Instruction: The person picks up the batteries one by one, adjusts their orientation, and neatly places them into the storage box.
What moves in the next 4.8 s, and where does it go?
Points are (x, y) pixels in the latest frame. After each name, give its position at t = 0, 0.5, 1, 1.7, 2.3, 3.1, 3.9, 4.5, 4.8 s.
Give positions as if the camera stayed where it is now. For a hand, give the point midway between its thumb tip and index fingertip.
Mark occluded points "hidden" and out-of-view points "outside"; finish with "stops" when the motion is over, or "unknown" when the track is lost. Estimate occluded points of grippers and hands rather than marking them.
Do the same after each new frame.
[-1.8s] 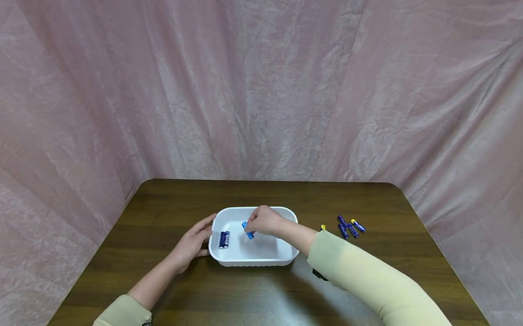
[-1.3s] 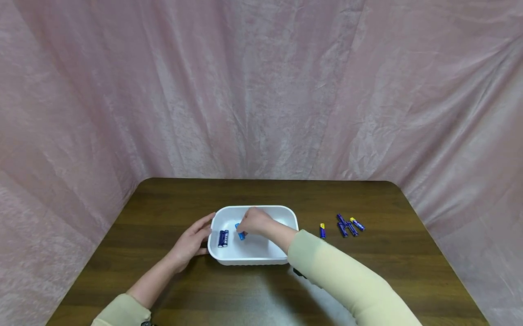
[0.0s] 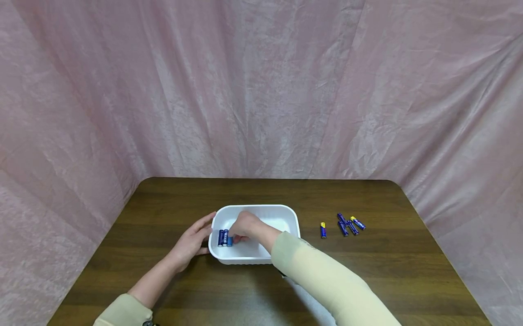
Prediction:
right hand: (230, 235) (231, 233) (235, 224) (249, 213) (277, 208) (317, 201) (350, 205) (358, 212) (356, 217)

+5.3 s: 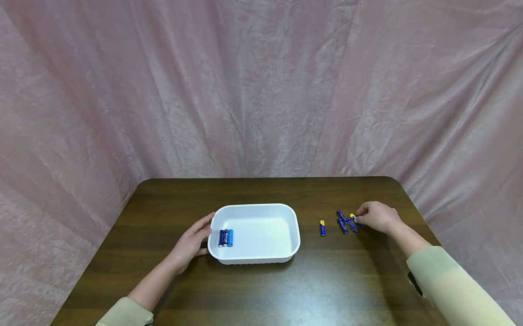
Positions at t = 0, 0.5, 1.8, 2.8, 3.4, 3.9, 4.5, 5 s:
blue battery with yellow tip: (356, 220) (356, 219) (359, 211) (350, 198) (331, 198) (302, 203) (278, 212) (260, 217)
right hand: (353, 218) (353, 218) (354, 209) (345, 199) (325, 198) (298, 204) (274, 212) (256, 218)

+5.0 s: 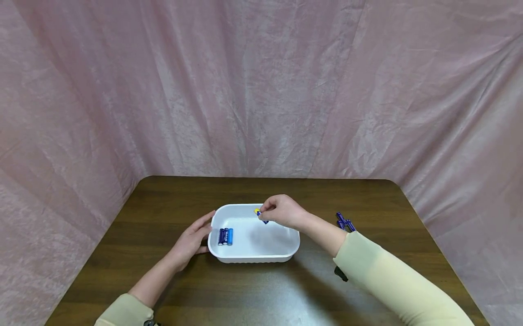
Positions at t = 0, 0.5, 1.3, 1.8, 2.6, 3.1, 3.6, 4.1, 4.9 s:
blue battery with yellow tip: (261, 216) (249, 219) (240, 233) (237, 235) (235, 235) (237, 236) stops
right hand: (258, 217) (245, 220) (240, 235) (237, 235) (236, 235) (239, 230) (244, 225) (247, 221) (268, 201)

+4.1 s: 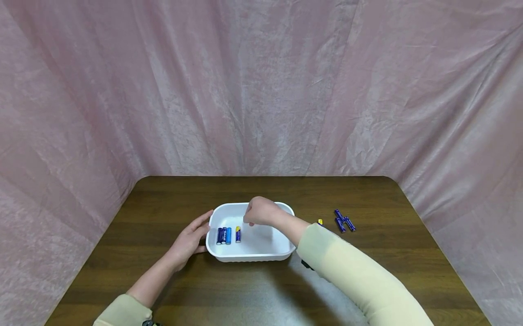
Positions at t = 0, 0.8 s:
right hand: (245, 221) (266, 200)

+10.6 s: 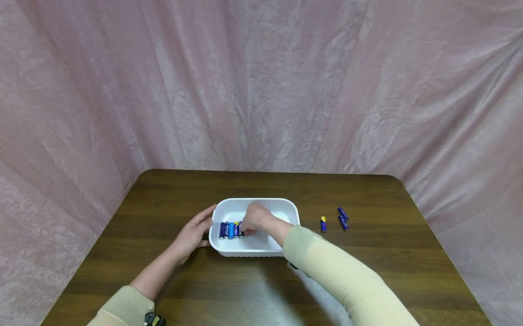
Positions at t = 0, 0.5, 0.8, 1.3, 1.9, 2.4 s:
right hand: (243, 230) (243, 230) (243, 230) (243, 224) (257, 201) (278, 192)

